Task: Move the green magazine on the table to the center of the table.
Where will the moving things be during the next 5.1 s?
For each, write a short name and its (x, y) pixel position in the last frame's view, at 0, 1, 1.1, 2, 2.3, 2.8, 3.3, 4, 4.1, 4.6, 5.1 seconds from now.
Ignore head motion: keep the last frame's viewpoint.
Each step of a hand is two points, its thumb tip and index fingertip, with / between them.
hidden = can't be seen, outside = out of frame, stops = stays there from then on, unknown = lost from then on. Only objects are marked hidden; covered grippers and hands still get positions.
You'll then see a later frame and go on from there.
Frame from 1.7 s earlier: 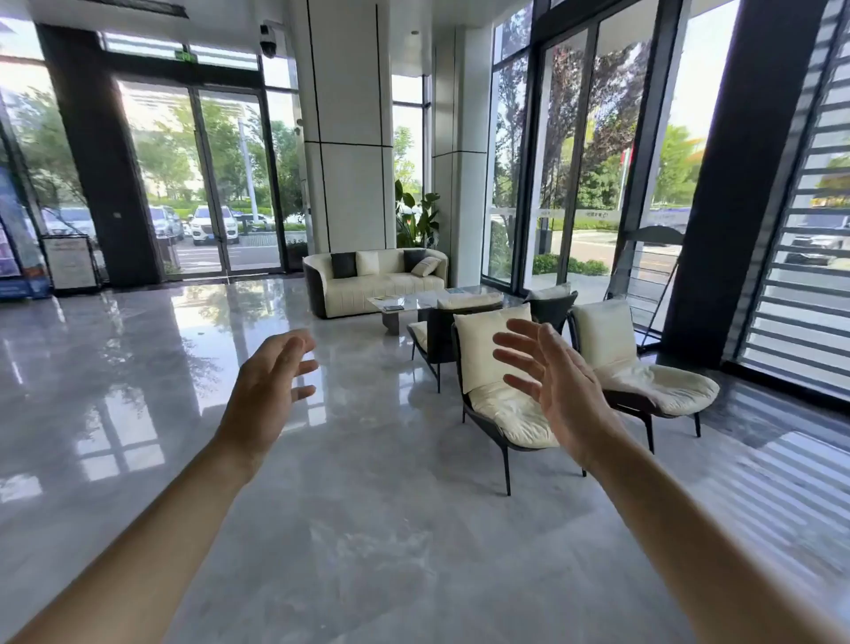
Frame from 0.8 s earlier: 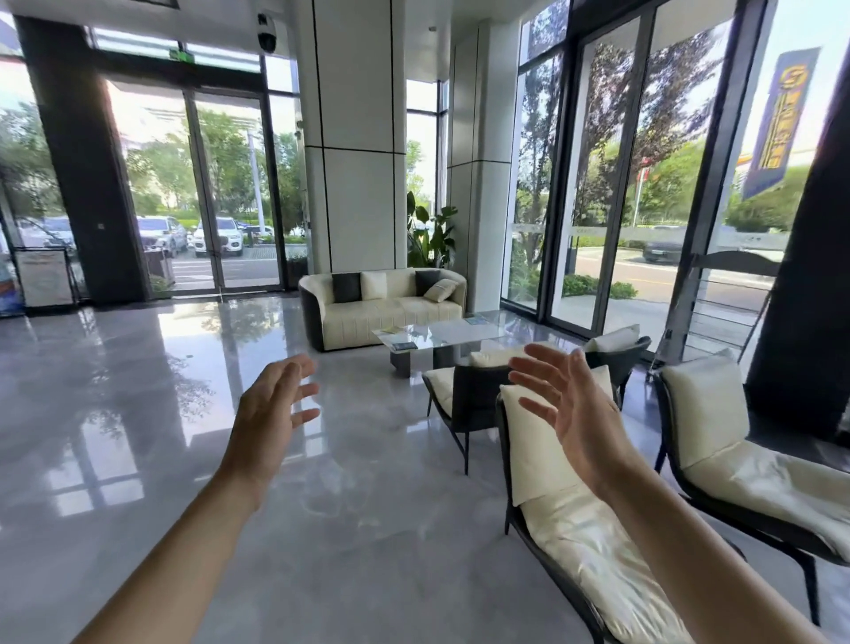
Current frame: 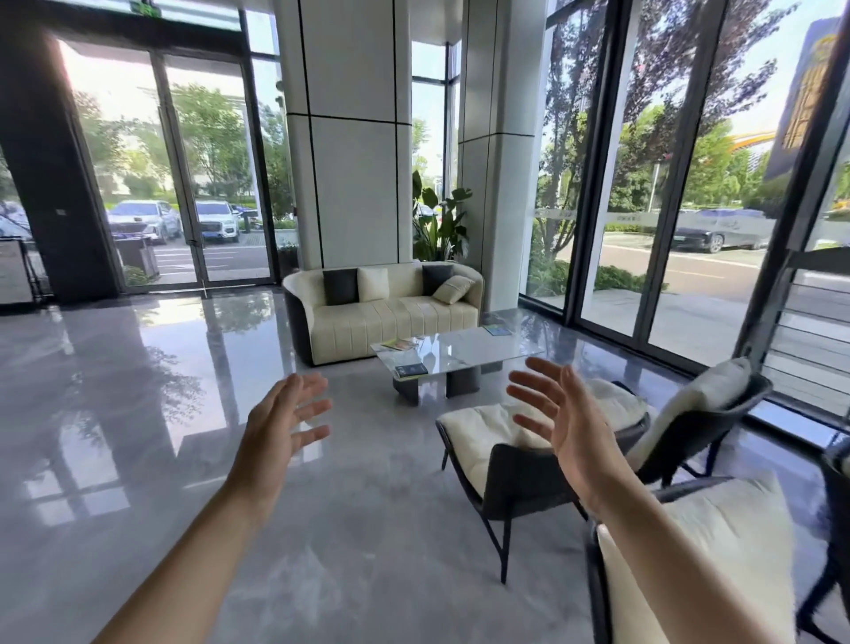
green magazine with yellow top band and snowman cover: (396, 345) (396, 345) (396, 345) (396, 345) (396, 345) (396, 345) (396, 345) (396, 345) (401, 346) (406, 348) (430, 340)
left hand: (302, 365)/(324, 368) (353, 267)/(366, 274) (360, 260)/(372, 268) (397, 241)/(404, 245) (413, 241)/(416, 251) (418, 262)/(423, 263) (403, 291)/(406, 293) (397, 338)/(397, 343) (399, 340)/(397, 347) (406, 346)/(406, 344) (428, 339)/(428, 337)
right hand: (554, 358)/(516, 355) (428, 267)/(424, 270) (426, 257)/(427, 262) (439, 234)/(438, 238) (448, 241)/(446, 242) (454, 252)/(450, 253) (433, 282)/(430, 284) (416, 332)/(415, 335) (414, 336)/(414, 340) (417, 342)/(417, 343) (440, 335)/(440, 336)

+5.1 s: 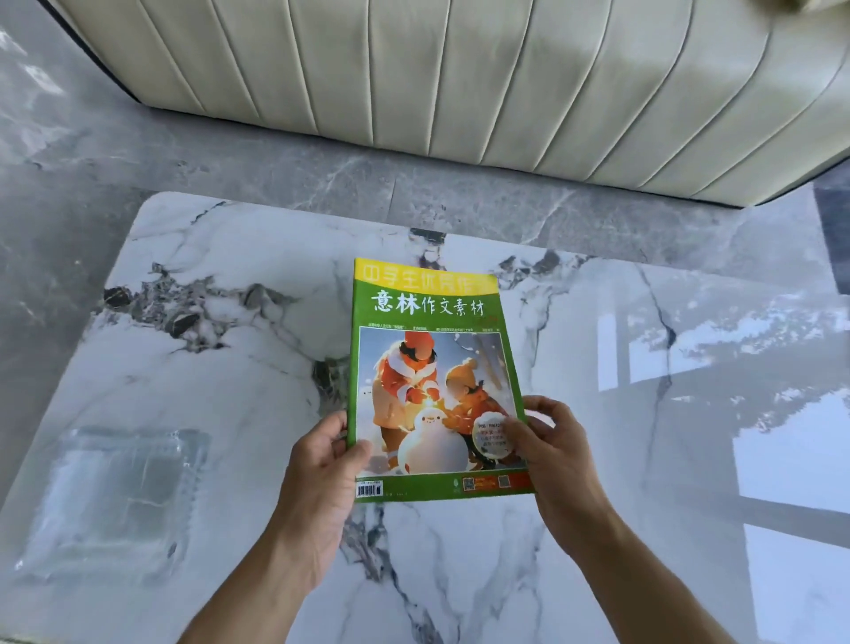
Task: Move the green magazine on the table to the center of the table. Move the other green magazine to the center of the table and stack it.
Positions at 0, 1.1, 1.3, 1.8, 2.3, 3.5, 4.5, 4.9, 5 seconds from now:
green magazine with yellow top band and snowman cover: (433, 380) (465, 505) (465, 505) (465, 505) (465, 505) (465, 505) (465, 505) hidden hidden
green magazine with blue cover picture: outside outside outside outside outside (845, 390) (465, 540) (458, 511) (457, 511)
left hand: (371, 451)/(387, 426) (415, 568)/(403, 552) (633, 545)/(583, 491) outside outside (841, 491)/(840, 465) (370, 633)/(383, 602) (378, 607)/(382, 580) (374, 608)/(375, 579)
right hand: (504, 416)/(511, 405) (626, 527)/(613, 519) outside outside outside outside (552, 592)/(529, 577) (543, 553)/(533, 525) (543, 546)/(540, 521)

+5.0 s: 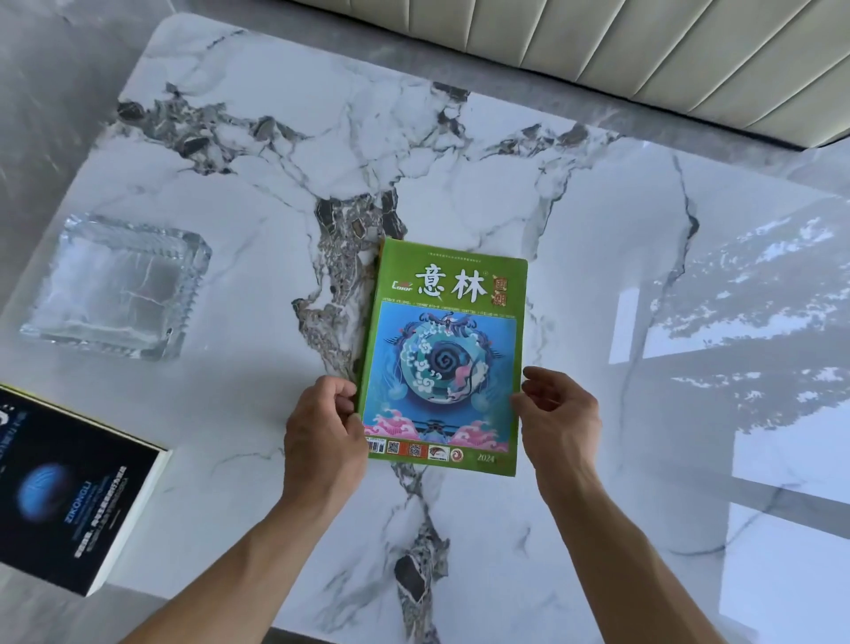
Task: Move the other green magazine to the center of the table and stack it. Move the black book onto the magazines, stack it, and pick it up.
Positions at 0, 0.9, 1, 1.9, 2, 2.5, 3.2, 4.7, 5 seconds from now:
green magazine with blue cover picture: (444, 359) (452, 353) (452, 353) (452, 353) (452, 353) (452, 353) (452, 353) (503, 342) (505, 341)
black book with blue circle: (64, 489) (64, 489) (64, 489) (48, 503) (48, 508) (81, 440) (439, 340) (427, 368) (430, 372)
left hand: (351, 419)/(356, 395) outside outside outside/(3, 566) outside outside/(11, 487) (372, 380)/(358, 346) (383, 389)/(360, 359) (394, 382)/(385, 362)
right hand: (523, 393)/(524, 373) (123, 401)/(107, 388) (63, 422)/(58, 407) (79, 488)/(107, 461) (86, 492)/(113, 468) (152, 429)/(149, 419) (515, 358)/(499, 357) (497, 384)/(521, 368) (485, 390)/(501, 375)

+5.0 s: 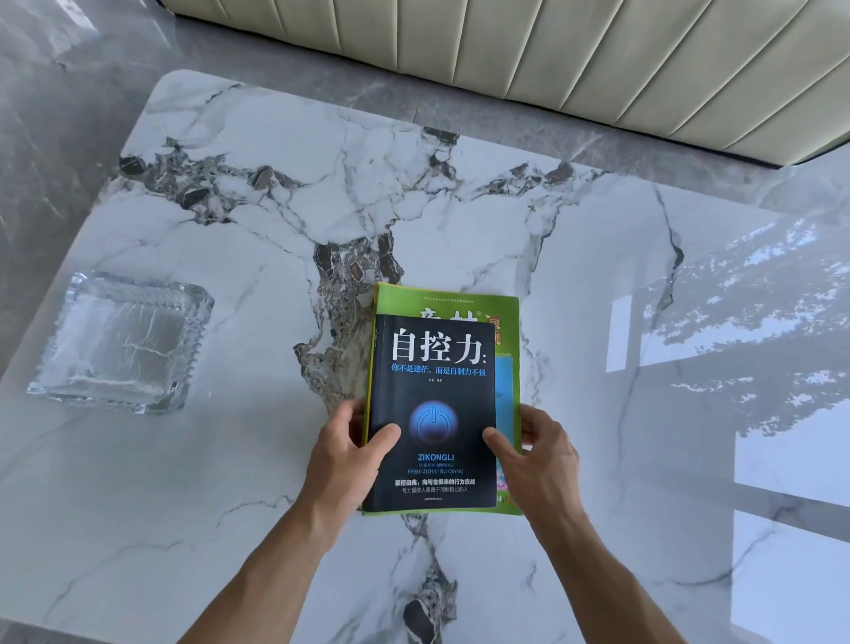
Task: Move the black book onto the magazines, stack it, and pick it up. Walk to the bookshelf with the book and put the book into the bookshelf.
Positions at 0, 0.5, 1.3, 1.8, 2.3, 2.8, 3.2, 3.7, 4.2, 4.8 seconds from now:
green magazine with blue cover picture: (503, 378) (515, 356) hidden hidden hidden hidden hidden hidden hidden hidden
left hand: (397, 429)/(388, 406) (384, 432)/(366, 384) unknown
right hand: (486, 429)/(501, 412) (476, 395)/(489, 381) unknown

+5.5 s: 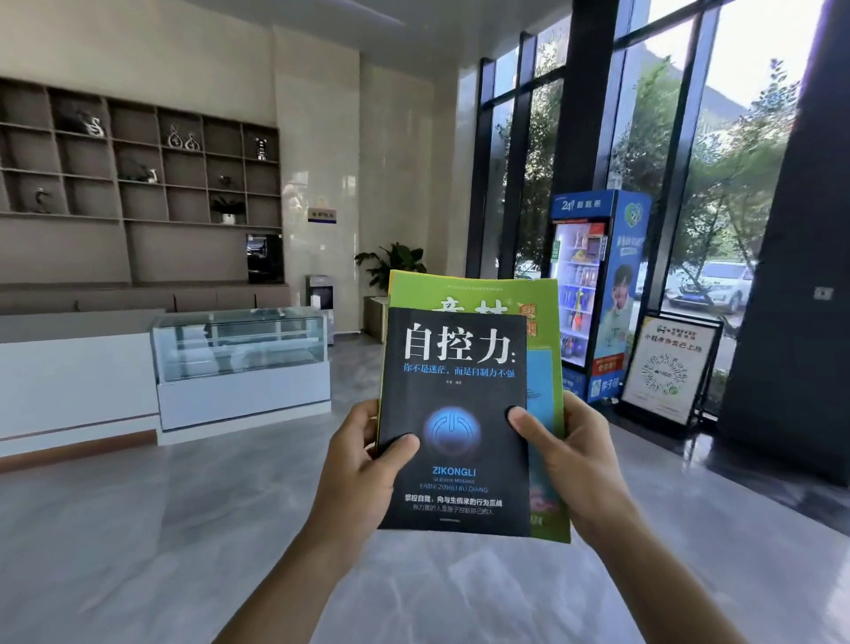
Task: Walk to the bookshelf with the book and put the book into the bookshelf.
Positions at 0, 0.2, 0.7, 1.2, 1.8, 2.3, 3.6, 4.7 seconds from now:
green magazine with blue cover picture: (542, 380) (486, 317) (446, 283) (412, 271) (395, 265) (384, 258) (332, 252) (258, 247)
black book with blue circle: (454, 422) (428, 345) (417, 296) (391, 281) (380, 272) (372, 264) (324, 257) (254, 251)
left hand: (408, 431)/(406, 402) (404, 349)/(400, 333) (404, 300)/(402, 291) (380, 283)/(379, 277) (373, 273)/(372, 268) (367, 267)/(366, 262) (321, 258)/(318, 256) (253, 253)/(250, 251)
right hand: (507, 405)/(510, 396) (466, 335)/(471, 329) (437, 295)/(439, 293) (404, 278)/(405, 278) (390, 270)/(391, 270) (381, 263)/(381, 262) (328, 256)/(328, 255) (257, 251)/(257, 250)

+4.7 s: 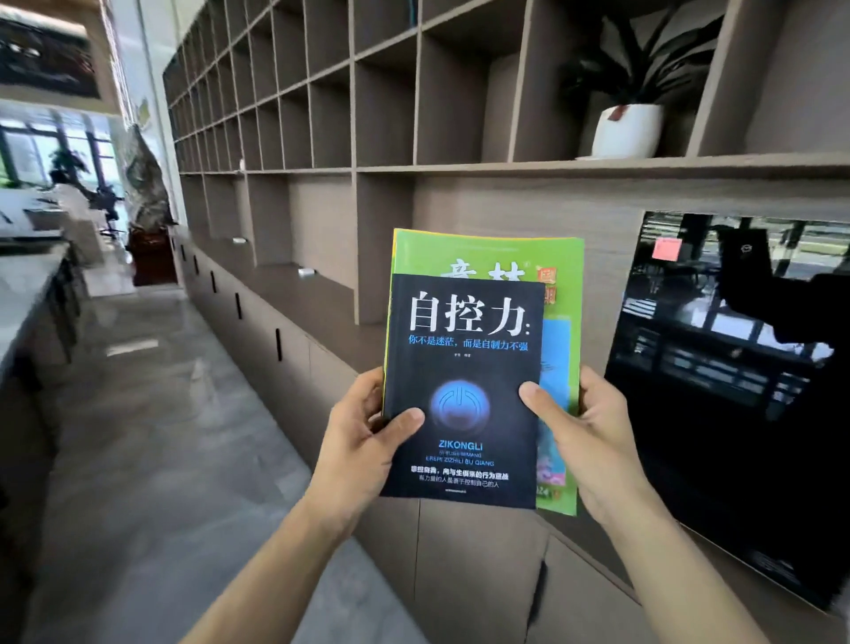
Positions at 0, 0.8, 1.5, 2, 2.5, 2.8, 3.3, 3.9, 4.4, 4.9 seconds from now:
green magazine with blue cover picture: (559, 348) (406, 266) (398, 257) (379, 247) (390, 269) (403, 283) (408, 297) (406, 294) (406, 295) (388, 290)
black book with blue circle: (461, 392) (372, 285) (374, 269) (366, 274) (381, 290) (389, 300) (393, 310) (390, 307) (391, 309) (381, 302)
left hand: (415, 416)/(410, 379) (354, 294)/(350, 284) (361, 273)/(359, 268) (359, 280)/(365, 275) (374, 295)/(379, 290) (381, 306)/(386, 305) (384, 313)/(388, 307) (383, 308)/(388, 302) (385, 311)/(388, 304) (376, 307)/(378, 302)
right hand: (523, 390)/(525, 379) (395, 284)/(398, 282) (390, 268)/(391, 265) (376, 267)/(382, 269) (393, 279)/(396, 283) (398, 291)/(404, 293) (404, 312)/(407, 307) (403, 307)/(406, 301) (401, 306)/(406, 304) (399, 280)/(395, 285)

